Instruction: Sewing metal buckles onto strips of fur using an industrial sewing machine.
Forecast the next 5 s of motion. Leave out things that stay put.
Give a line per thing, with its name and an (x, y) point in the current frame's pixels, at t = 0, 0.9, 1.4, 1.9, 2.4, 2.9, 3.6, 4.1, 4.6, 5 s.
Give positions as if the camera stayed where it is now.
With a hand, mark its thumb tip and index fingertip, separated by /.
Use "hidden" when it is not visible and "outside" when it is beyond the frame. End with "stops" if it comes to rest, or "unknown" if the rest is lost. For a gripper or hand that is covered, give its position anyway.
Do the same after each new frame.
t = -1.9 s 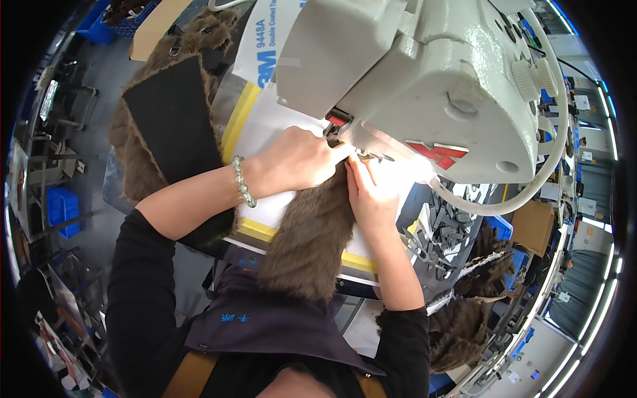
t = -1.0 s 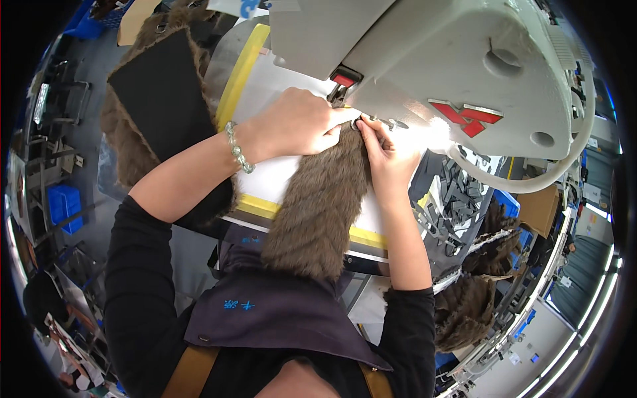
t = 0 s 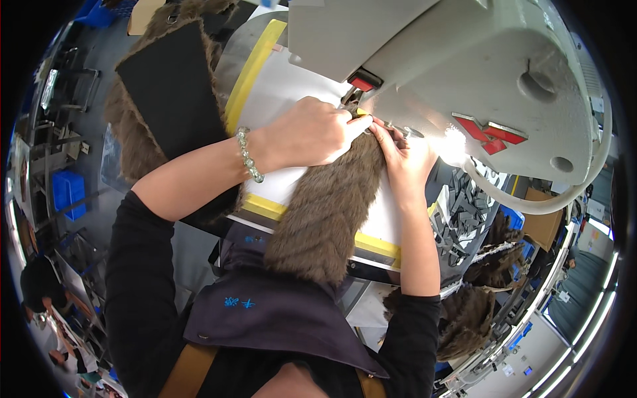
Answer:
brown fur strip with metal buckle and black strap: (326, 207) (331, 204) (332, 203) (333, 204) (331, 206) (331, 209) (334, 203) (335, 198) stops
left hand: (343, 137)/(363, 119) (349, 143)/(358, 128) (346, 134)/(360, 114) (348, 133)/(358, 116) (353, 134)/(365, 115) (355, 134)/(376, 98) (353, 127)/(361, 116) (357, 125)/(366, 111) (356, 126)/(367, 113) (354, 127)/(359, 119)
right hand: (376, 132)/(380, 125) (381, 129)/(380, 117) (370, 126)/(393, 127) (371, 126)/(388, 132) (380, 129)/(383, 125) (383, 131)/(382, 129) (384, 126)/(385, 122) (382, 124)/(383, 117) (386, 123)/(392, 118) (381, 126)/(393, 128)

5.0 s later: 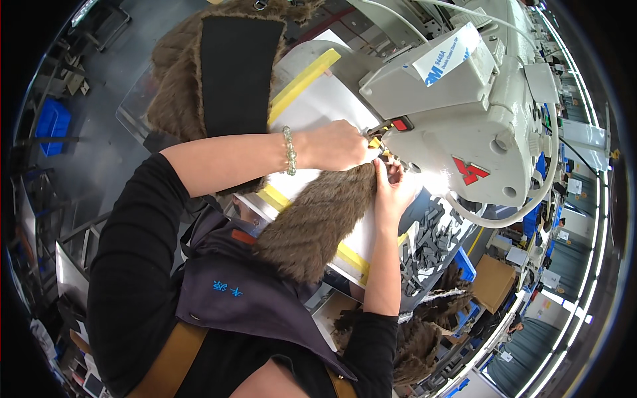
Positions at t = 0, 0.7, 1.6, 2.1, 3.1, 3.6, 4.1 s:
left hand: (359, 156)/(364, 151) (374, 165)/(365, 153) (366, 163)/(362, 154) (363, 157)/(362, 150) (365, 161)/(366, 150) (358, 157)/(364, 149) (356, 156)/(363, 152)

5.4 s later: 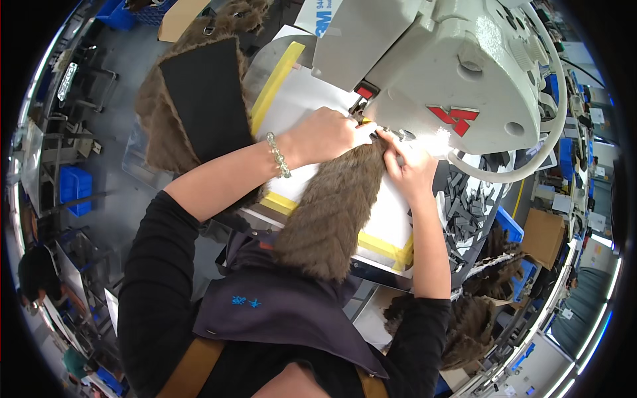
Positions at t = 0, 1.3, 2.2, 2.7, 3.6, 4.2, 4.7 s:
left hand: (362, 143)/(362, 130) (360, 148)/(357, 138) (370, 146)/(368, 133) (367, 145)/(364, 130) (368, 152)/(361, 134) stops
right hand: (392, 147)/(381, 130) (383, 156)/(382, 143) (378, 144)/(398, 144) (379, 150)/(386, 137) (377, 148)/(380, 140) stops

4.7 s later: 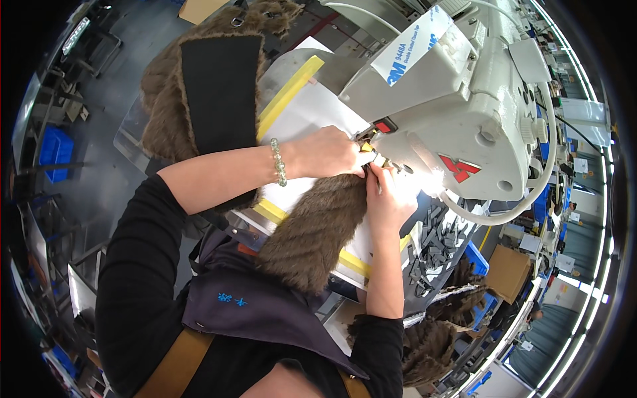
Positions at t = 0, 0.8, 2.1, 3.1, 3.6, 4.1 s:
left hand: (363, 176)/(359, 158) (362, 175)/(368, 147) (360, 166)/(355, 158) stops

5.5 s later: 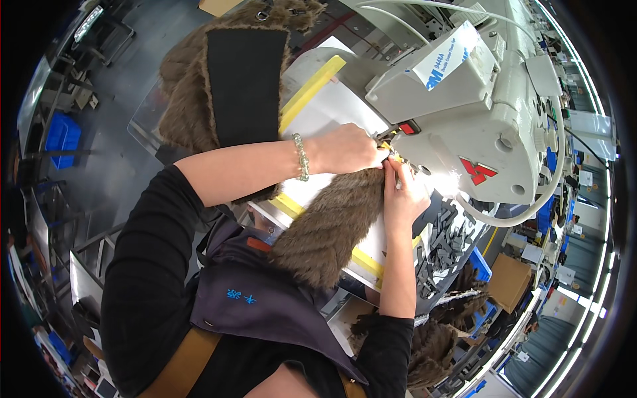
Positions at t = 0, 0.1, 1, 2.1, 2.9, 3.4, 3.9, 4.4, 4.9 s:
left hand: (380, 167)/(376, 152) (376, 161)/(372, 154) (369, 166)/(368, 158) (363, 166)/(372, 160) (362, 167)/(375, 158) (364, 166)/(372, 159) (366, 166)/(376, 158) (363, 162)/(378, 150) (360, 167)/(378, 156)

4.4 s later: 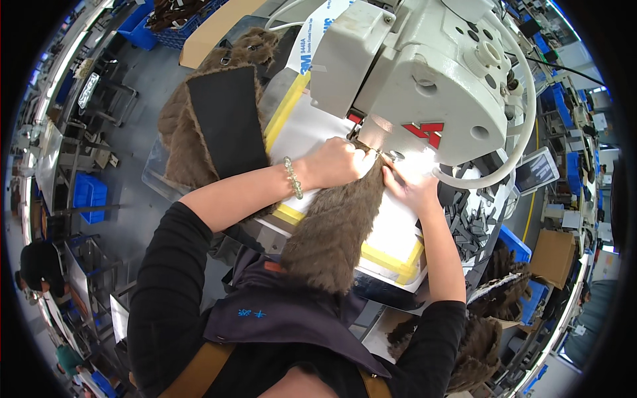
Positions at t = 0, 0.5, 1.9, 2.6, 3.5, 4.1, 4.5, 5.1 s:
brown fur strip with metal buckle and black strap: (335, 217) (334, 220) (348, 278) (360, 308) (355, 300) (365, 298) (392, 338) (456, 372)
left hand: (357, 165)/(368, 150) (355, 170)/(370, 155) (336, 268)/(347, 212) (363, 292)/(391, 244) (350, 313)/(374, 281) (358, 302)/(376, 283) (355, 296)/(385, 273) (352, 274)/(369, 260)
right hand: (387, 171)/(389, 163) (385, 173)/(383, 162) (348, 304)/(362, 267) (386, 297)/(375, 291) (388, 281)/(369, 278) (382, 290)/(377, 286) (418, 348)/(432, 328) (499, 385)/(496, 381)

